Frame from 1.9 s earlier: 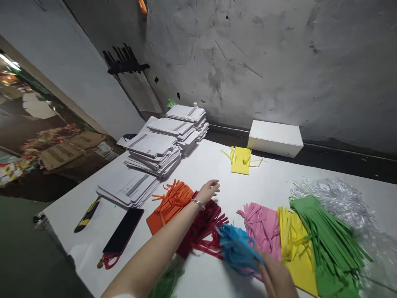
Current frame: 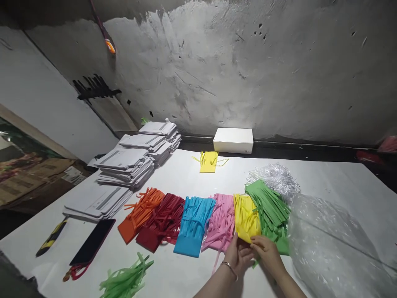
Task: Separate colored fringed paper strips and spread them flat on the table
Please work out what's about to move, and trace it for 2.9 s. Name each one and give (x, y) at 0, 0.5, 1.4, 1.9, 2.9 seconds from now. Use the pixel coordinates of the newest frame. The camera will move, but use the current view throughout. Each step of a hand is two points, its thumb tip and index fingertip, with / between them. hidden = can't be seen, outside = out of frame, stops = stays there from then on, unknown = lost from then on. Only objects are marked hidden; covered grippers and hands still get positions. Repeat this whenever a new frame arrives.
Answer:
right hand: (254, 242)/(251, 243) (240, 237)/(241, 245) (252, 238)/(250, 241) (253, 245)/(252, 243) (245, 242)/(245, 242)

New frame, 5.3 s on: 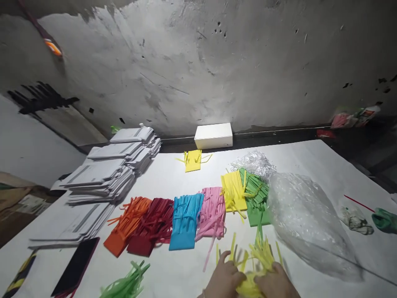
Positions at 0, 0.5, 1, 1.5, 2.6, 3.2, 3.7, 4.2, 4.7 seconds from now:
thin yellow fringed paper sheets: (250, 277) (231, 276) (236, 286) (235, 285) (236, 286) (237, 294) (236, 287) (237, 294) (237, 294)
left hand: (241, 282)/(249, 284) (197, 289)/(213, 267) outside (228, 297)/(233, 296) (228, 279)/(230, 277) (226, 282)/(227, 285) (223, 269)/(224, 269) (229, 275)/(228, 278) (223, 268)/(223, 270)

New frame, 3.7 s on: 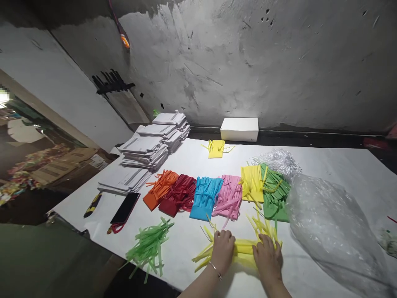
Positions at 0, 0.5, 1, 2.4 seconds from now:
left hand: (233, 244)/(234, 244) (238, 250)/(237, 253) (233, 243)/(233, 245) (238, 245)/(239, 248)
right hand: (257, 244)/(256, 248) (247, 251)/(245, 255) (257, 249)/(256, 251) (256, 249)/(251, 251)

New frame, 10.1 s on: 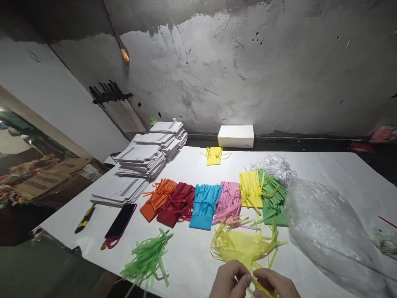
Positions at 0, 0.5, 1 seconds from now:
rolled yellow paper tassel: (256, 284) (238, 285) (175, 252)
left hand: (252, 275)/(250, 282) (218, 267)/(217, 277) (177, 245)/(177, 237)

